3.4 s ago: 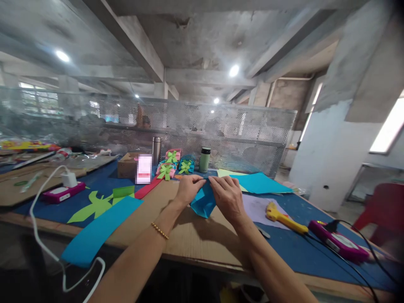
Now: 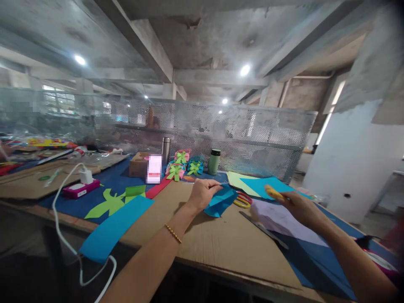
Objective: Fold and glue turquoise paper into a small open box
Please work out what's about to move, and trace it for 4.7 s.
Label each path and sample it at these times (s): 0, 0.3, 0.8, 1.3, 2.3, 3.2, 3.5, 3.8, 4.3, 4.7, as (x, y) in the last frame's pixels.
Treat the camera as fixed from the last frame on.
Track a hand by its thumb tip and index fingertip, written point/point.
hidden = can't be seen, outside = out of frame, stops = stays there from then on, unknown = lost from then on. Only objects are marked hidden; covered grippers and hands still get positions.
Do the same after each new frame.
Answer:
yellow hot glue gun: hidden (258, 166) (256, 180) (252, 188) (247, 191) stops
left hand: (223, 187)/(225, 187) (221, 188)/(224, 188) (217, 184)/(219, 184) (214, 182)/(215, 182) stops

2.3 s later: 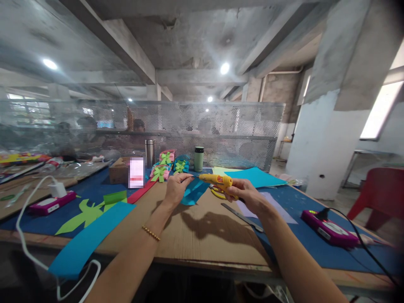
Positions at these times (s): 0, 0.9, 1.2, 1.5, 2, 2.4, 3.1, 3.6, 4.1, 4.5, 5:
yellow hot glue gun: (220, 182) (220, 181) (220, 181) (222, 181) (221, 182) (221, 181) (221, 181) (232, 172) (231, 172) (231, 172) (238, 167)
left hand: (192, 178)/(194, 177) (192, 178)/(194, 177) (192, 178)/(195, 177) (192, 177)/(195, 175) (193, 178)/(196, 176) (193, 178)/(195, 176) (193, 178)/(195, 176) (192, 176)/(193, 173) (189, 172)/(188, 172) (189, 172)/(187, 172) (194, 176)/(190, 175)
right hand: (226, 188)/(220, 191) (227, 188)/(221, 190) (227, 188)/(220, 189) (229, 189)/(223, 190) (229, 190)/(223, 191) (229, 190)/(223, 190) (229, 190)/(222, 189) (237, 179)/(229, 181) (235, 178)/(228, 181) (236, 178)/(228, 181) (235, 175)/(230, 174)

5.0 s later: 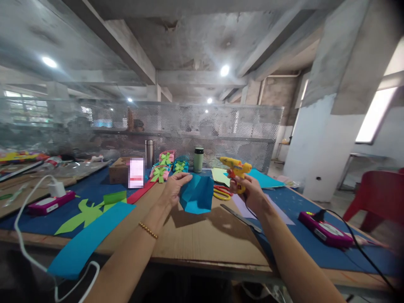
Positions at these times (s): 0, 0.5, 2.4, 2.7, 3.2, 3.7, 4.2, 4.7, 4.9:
folded turquoise paper: (197, 194) (202, 197) (201, 202) (203, 203) (189, 212) (191, 213) (189, 212) (187, 215) (186, 219)
yellow hot glue gun: (237, 168) (234, 173) (227, 179) (227, 179) (241, 176) (274, 204) (273, 217) stops
left hand: (194, 177)/(190, 176) (199, 180)/(197, 173) (201, 187)/(199, 187) (201, 186)/(199, 187) (195, 199)/(191, 199) (197, 199)/(190, 202) (196, 195)/(194, 200) (194, 201)/(193, 205) (194, 206)/(193, 204)
right hand: (235, 177)/(229, 175) (222, 185)/(221, 182) (214, 188)/(220, 189) (214, 189)/(218, 189) (225, 177)/(232, 185) (265, 208)/(276, 213) (249, 200)/(248, 199) (205, 206)/(198, 204) (208, 213)/(201, 212)

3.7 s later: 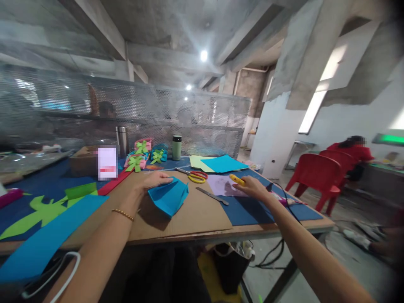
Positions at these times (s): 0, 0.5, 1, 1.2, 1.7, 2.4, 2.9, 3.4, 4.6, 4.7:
folded turquoise paper: (169, 196) (168, 195) (165, 198) (164, 202) (171, 184) stops
yellow hot glue gun: (238, 180) (236, 189) stops
left hand: (175, 182)/(168, 186) (174, 179)/(172, 184) (172, 185)/(172, 189) (172, 189)/(172, 188) (164, 157)/(164, 166) (182, 181)/(179, 182) (177, 178)/(173, 179) (179, 179)/(177, 180) stops
right hand: (233, 185)/(241, 188) (221, 180)/(220, 179) (183, 188)/(176, 188) (185, 194)/(179, 194) (186, 177)/(186, 180) (184, 175)/(181, 176) (183, 177)/(183, 179) (181, 178)/(182, 180) (183, 182)/(181, 176) (183, 183)/(181, 176)

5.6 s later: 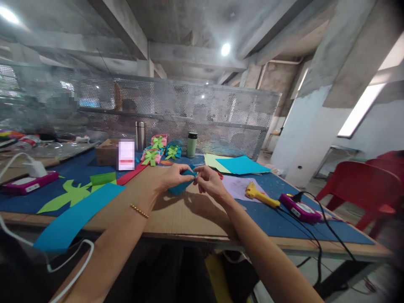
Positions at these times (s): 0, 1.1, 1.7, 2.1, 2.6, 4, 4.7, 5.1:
folded turquoise paper: (184, 183) (194, 168) (196, 170) (195, 178) (195, 180) (200, 177) (197, 180) (196, 182)
left hand: (193, 178)/(193, 178) (194, 170)/(192, 169) (195, 168)/(193, 169) (195, 168)/(194, 167) (194, 167)/(195, 169) (201, 173)/(196, 176) (197, 168)/(195, 172) (196, 170)/(196, 170)
right hand: (198, 179)/(195, 172) (201, 170)/(203, 169) (201, 169)/(201, 172) (201, 169)/(203, 173) (201, 167)/(203, 172) (202, 175)/(206, 175) (203, 170)/(205, 172) (203, 168)/(204, 173)

